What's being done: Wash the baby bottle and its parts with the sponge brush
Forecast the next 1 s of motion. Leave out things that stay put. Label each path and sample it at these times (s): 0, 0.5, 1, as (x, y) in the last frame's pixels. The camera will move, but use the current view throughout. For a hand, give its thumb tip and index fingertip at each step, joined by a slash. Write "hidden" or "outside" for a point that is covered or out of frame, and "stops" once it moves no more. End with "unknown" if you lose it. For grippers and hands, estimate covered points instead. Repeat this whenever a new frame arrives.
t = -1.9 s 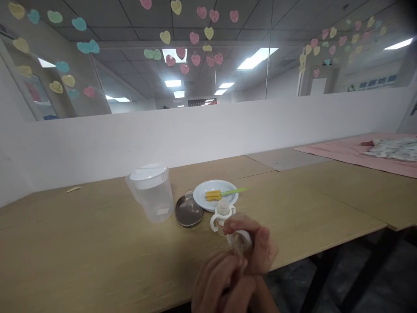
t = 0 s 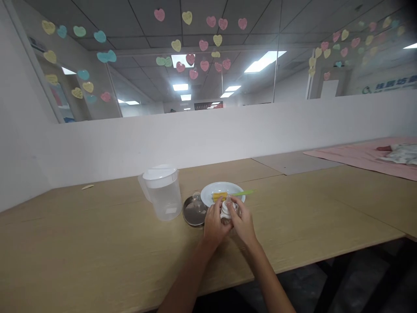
right hand: (229, 203)/(227, 198) (234, 211)/(231, 203) (236, 211)/(242, 200)

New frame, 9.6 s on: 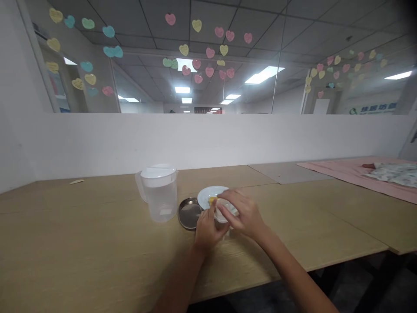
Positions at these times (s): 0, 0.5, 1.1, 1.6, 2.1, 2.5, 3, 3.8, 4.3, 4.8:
clear dome bottle cap: (223, 206) (223, 204) (228, 200) (233, 192) (226, 196) (218, 193) (218, 193) hidden hidden hidden
right hand: (221, 210)/(215, 206) (218, 206)/(218, 193) (221, 201)/(223, 193) (228, 193)/(228, 186) (224, 192)/(220, 202) (225, 190)/(222, 204) (223, 202)/(222, 209) (223, 207)/(215, 205) (225, 206)/(220, 195) (219, 213)/(218, 202)

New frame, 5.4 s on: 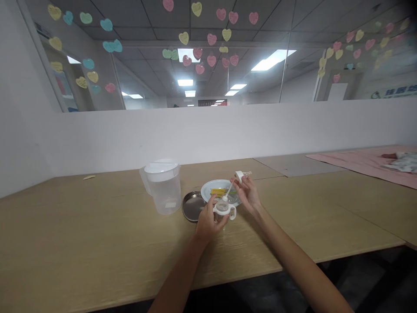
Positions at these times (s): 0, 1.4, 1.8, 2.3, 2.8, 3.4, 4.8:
white bottle collar with nipple: (240, 177) (230, 191) (229, 192) (236, 186) (239, 193) (235, 195) (233, 195)
left hand: (227, 216)/(216, 195) (226, 216)/(218, 197) (226, 216)/(218, 197) (226, 215)/(219, 196) (226, 215)/(219, 196) (226, 215)/(219, 196) (178, 196)/(152, 189)
right hand: (242, 178)/(246, 178) (227, 195)/(229, 191) (227, 191)/(227, 188) (233, 183)/(232, 182) (238, 180)/(235, 186) (240, 184)/(236, 187) (232, 192)/(232, 197)

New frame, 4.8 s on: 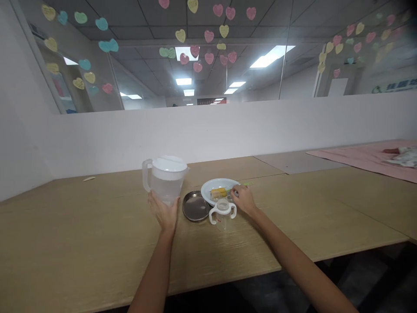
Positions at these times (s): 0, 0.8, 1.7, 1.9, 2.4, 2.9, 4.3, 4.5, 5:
clear plastic pitcher with white lid: (167, 180) (182, 185) (187, 183) (190, 183) (191, 185) (189, 182) (163, 185) stops
yellow sponge brush with green handle: (225, 190) (225, 190) (225, 190) (225, 190) (225, 190) (225, 190) (228, 189) (227, 190) (235, 189)
left hand: (178, 196)/(151, 190) (182, 199)/(171, 185) (187, 201)/(167, 190) (188, 201)/(172, 189) (188, 202)/(175, 190) (189, 201)/(170, 189) (179, 195)/(148, 194) (199, 196)/(192, 186) (215, 201)/(217, 194)
right hand: (232, 191)/(232, 196) (230, 197)/(227, 202) (229, 198)/(231, 208) (229, 198)/(232, 208) (228, 198)/(232, 208) (229, 198)/(232, 208) (247, 183)/(252, 181) (245, 181)/(246, 180) (256, 176)/(247, 184)

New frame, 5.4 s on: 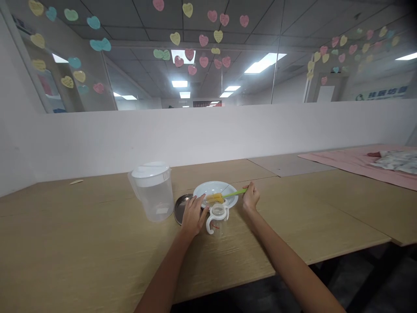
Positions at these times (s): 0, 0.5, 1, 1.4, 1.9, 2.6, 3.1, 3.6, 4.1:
clear dome bottle cap: hidden hidden hidden (212, 201) (210, 202) (205, 196) (198, 193) (195, 199) (194, 197)
left hand: (207, 208)/(205, 196) (209, 204)/(214, 201) (218, 201)/(219, 201) (217, 202)/(216, 203) (213, 204)/(216, 200) (207, 199)/(208, 191) (201, 195)/(197, 189) (199, 198)/(193, 192) (196, 196)/(191, 192)

